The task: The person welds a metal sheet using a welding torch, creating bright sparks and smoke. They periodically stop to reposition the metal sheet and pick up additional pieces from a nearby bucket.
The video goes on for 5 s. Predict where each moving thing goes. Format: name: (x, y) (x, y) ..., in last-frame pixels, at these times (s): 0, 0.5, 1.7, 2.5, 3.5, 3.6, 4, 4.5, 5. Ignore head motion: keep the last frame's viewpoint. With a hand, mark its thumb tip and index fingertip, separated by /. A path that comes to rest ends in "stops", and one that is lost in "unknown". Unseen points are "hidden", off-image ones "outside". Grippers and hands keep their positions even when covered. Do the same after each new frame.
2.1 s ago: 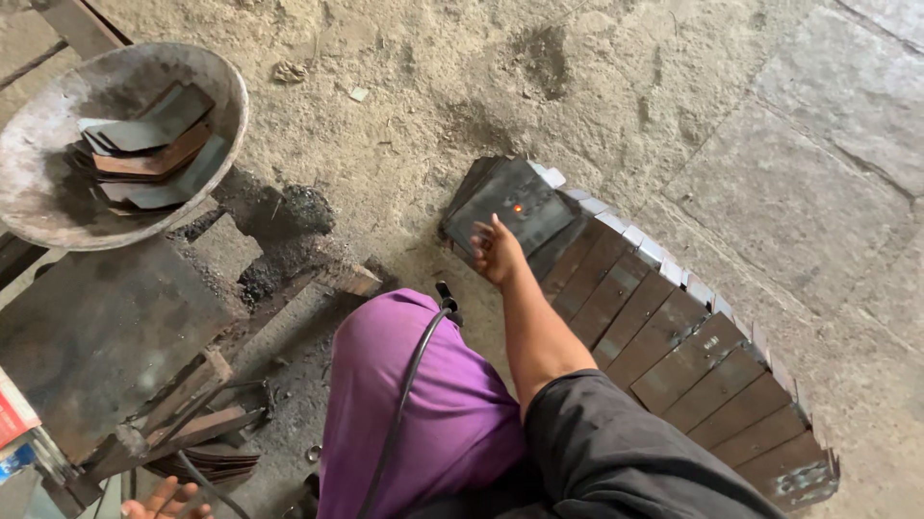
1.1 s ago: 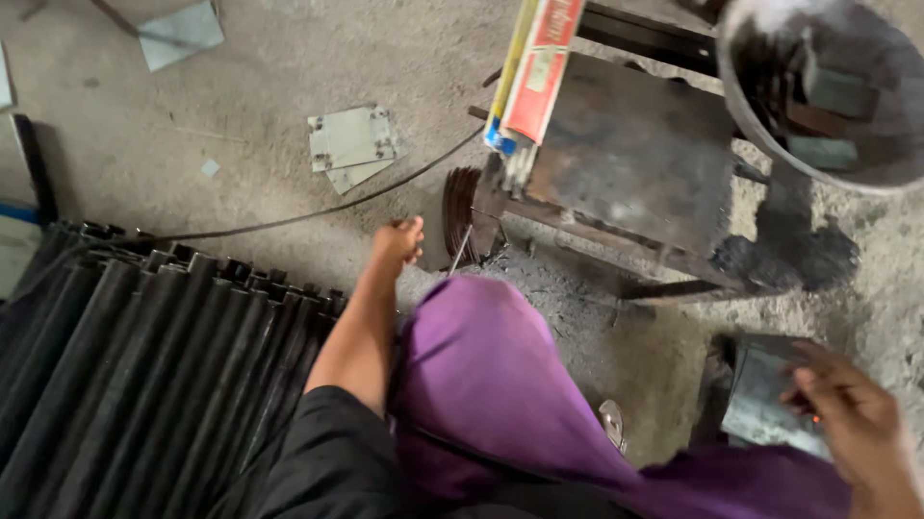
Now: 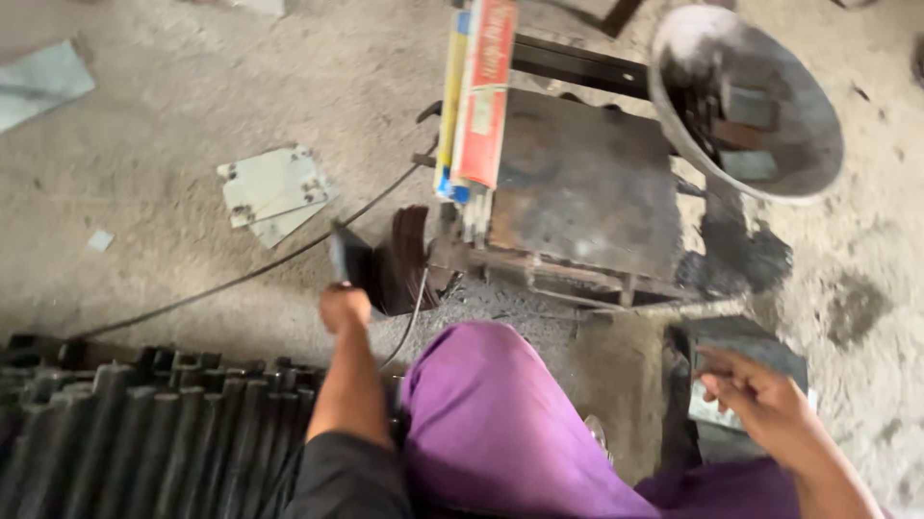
curved grey metal sheet: (346, 259) (358, 135) (586, 211) (592, 210) (578, 207) stops
bent metal strip: (749, 164) (749, 164) (766, 167) (787, 149) (563, 255) stops
left hand: (345, 290)/(345, 291) (333, 217)/(305, 242) (574, 288)/(582, 255) (585, 282)/(576, 271) (553, 283)/(555, 275) stops
right hand: (714, 383)/(705, 355) (742, 371)/(733, 339) (755, 190)/(750, 184) (835, 187)/(876, 162) (794, 463)/(825, 464) (775, 474)/(801, 478) (804, 448)/(797, 455) unknown

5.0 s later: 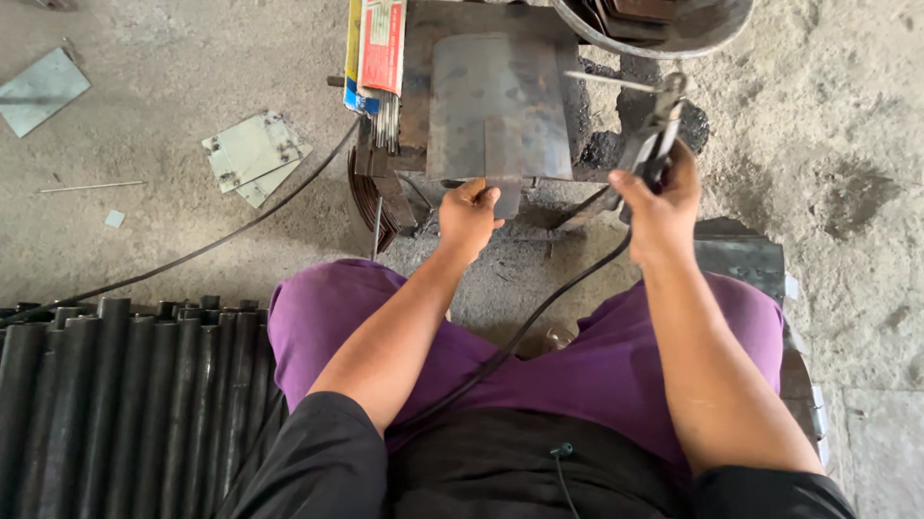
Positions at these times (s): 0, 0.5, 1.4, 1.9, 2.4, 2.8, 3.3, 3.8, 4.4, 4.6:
welding electrode holder with cable: (654, 144) (605, 169) (608, 168) (587, 178) stops
right hand: (618, 174)/(658, 138) (576, 200)/(619, 146) (576, 200)/(617, 146) (568, 206)/(596, 157) (567, 208)/(604, 162) (566, 210)/(602, 163) (565, 208)/(592, 168) stops

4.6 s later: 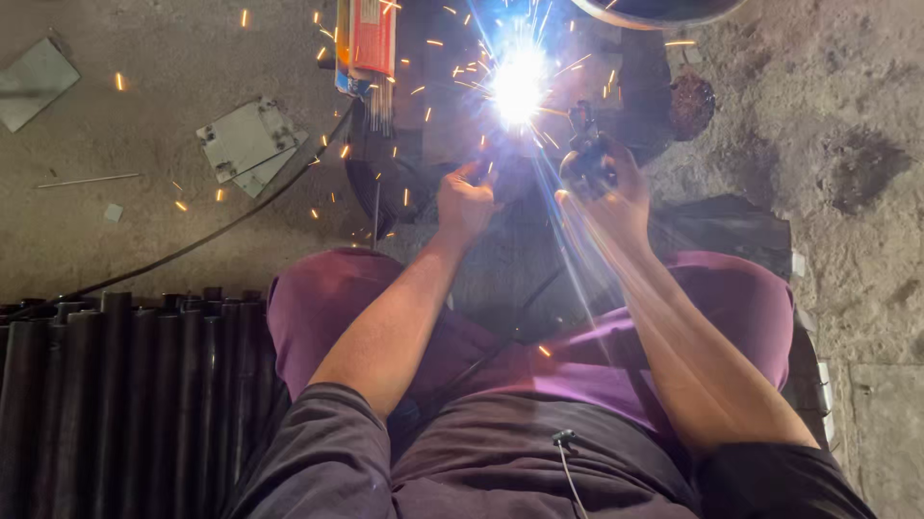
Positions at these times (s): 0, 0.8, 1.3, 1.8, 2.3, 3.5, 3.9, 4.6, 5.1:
welding electrode holder with cable: (586, 156) (659, 138) (514, 224) (459, 238) (452, 222) (451, 220) (449, 221) (448, 219) (480, 203)
left hand: (495, 175)/(493, 163) (493, 172)/(491, 169) (501, 203)/(496, 208) (511, 203)/(504, 217) (511, 200)/(504, 214) (514, 198)/(506, 209) (514, 198)/(506, 207) stops
right hand: (563, 182)/(592, 140) (647, 133)/(662, 117) (524, 244)/(531, 206) (469, 264)/(469, 230) (463, 252)/(458, 220) (464, 247)/(459, 214) (452, 246)/(459, 210) (450, 244)/(455, 208) (486, 212)/(498, 178)

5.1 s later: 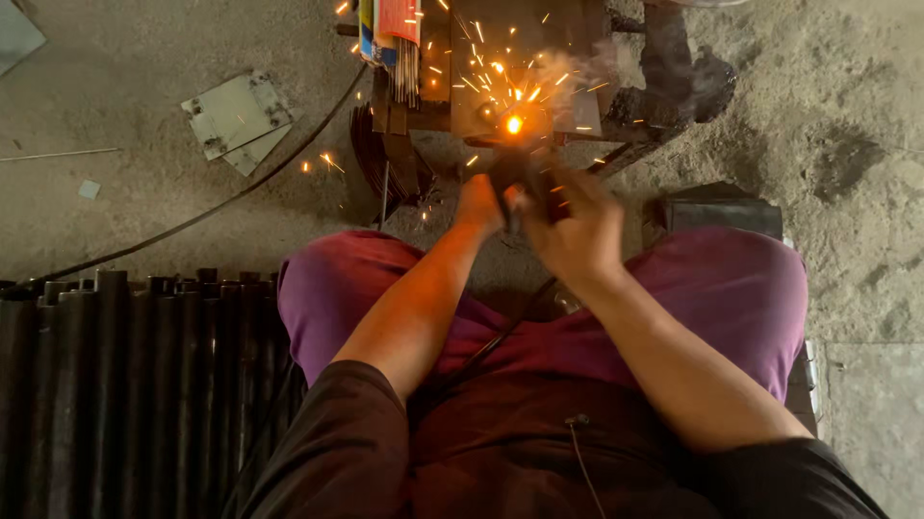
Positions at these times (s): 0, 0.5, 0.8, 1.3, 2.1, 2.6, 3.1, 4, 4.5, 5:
bent metal strip: (528, 127) (526, 129) (532, 130) (545, 129) (534, 131) (526, 132) (530, 132) (532, 134) (538, 135) (544, 137)
welding electrode holder with cable: (523, 180) (653, 166) (625, 173) (625, 177) (624, 167) stops
left hand: (530, 185)/(516, 191) (531, 183)/(499, 194) (532, 182)/(501, 189) (537, 181)/(507, 187) (535, 177)/(502, 176) (532, 178)/(493, 172) (529, 177)/(494, 166) (535, 175)/(498, 173) (533, 181)/(498, 170) (542, 263)/(537, 199)
right hand: (530, 190)/(543, 155) (623, 187)/(665, 154) (592, 201)/(638, 159) (590, 197)/(630, 156) (592, 205)/(616, 171) (590, 203)/(615, 167) (597, 198)/(618, 165) (596, 193)/(619, 157) (610, 187)/(630, 155) (617, 194)/(641, 148)

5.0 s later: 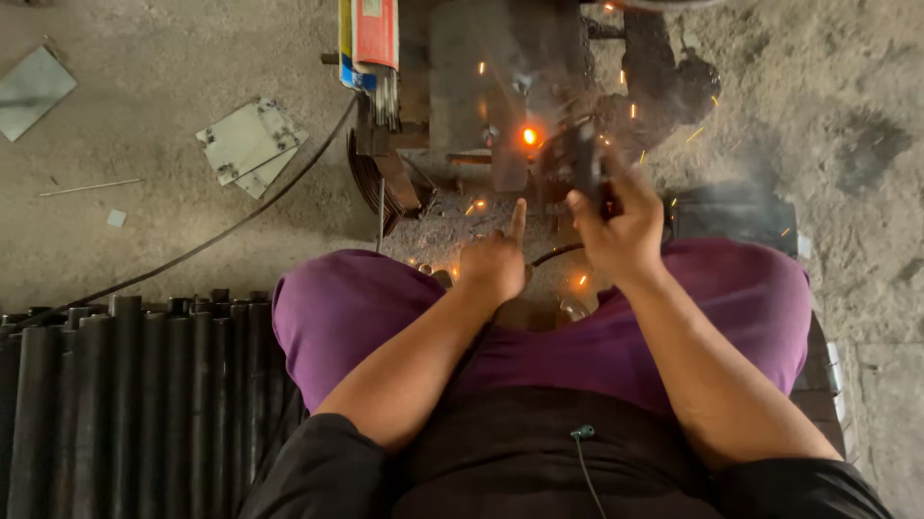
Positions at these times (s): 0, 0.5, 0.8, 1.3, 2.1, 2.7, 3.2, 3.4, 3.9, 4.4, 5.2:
welding electrode holder with cable: (577, 166) (457, 174) (467, 164) (462, 165) (472, 165) (464, 164) (473, 161) (470, 160) (466, 164) (466, 176) (477, 179)
left hand: (522, 268)/(513, 202) (531, 263)/(528, 244) (537, 269)/(522, 251) (536, 260)/(524, 246) (537, 254)/(529, 244) (541, 251)/(534, 241) (541, 252)/(533, 242) (542, 250)/(534, 241) (547, 248)/(539, 239) (544, 250)/(535, 240) (541, 253)/(536, 247)
right hand: (574, 195)/(595, 146) (476, 205)/(472, 174) (484, 195)/(482, 166) (483, 194)/(480, 165) (490, 195)/(480, 163) (482, 191)/(476, 164) (490, 192)/(488, 162) (489, 189)/(485, 159) (485, 190)/(481, 161) (490, 202)/(485, 173) (500, 206)/(494, 181)

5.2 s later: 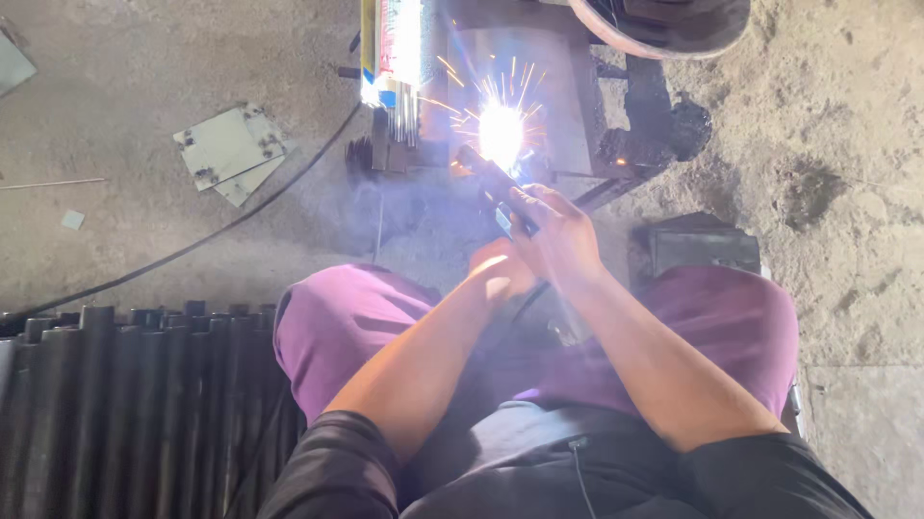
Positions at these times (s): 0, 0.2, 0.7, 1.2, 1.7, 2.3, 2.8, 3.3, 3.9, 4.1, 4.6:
welding electrode holder with cable: (497, 189) (500, 191) (499, 196) (503, 196) (499, 194) (499, 192) (644, 118) (645, 142) (659, 165) (621, 184) (622, 191)
left hand: (541, 266)/(534, 260) (541, 267)/(532, 260) (544, 265)/(534, 257) (542, 265)/(531, 256) (549, 262)/(538, 252) (548, 256)/(533, 241) (536, 275)/(512, 209) stops
right hand: (516, 217)/(514, 193) (517, 211)/(513, 192) (512, 219)/(506, 192) (530, 215)/(523, 199) (510, 215)/(510, 189) (512, 216)/(515, 193) (641, 151)/(646, 129) (618, 181)/(671, 139) (637, 197)/(667, 165) (600, 220)/(632, 175) (600, 219)/(623, 180)

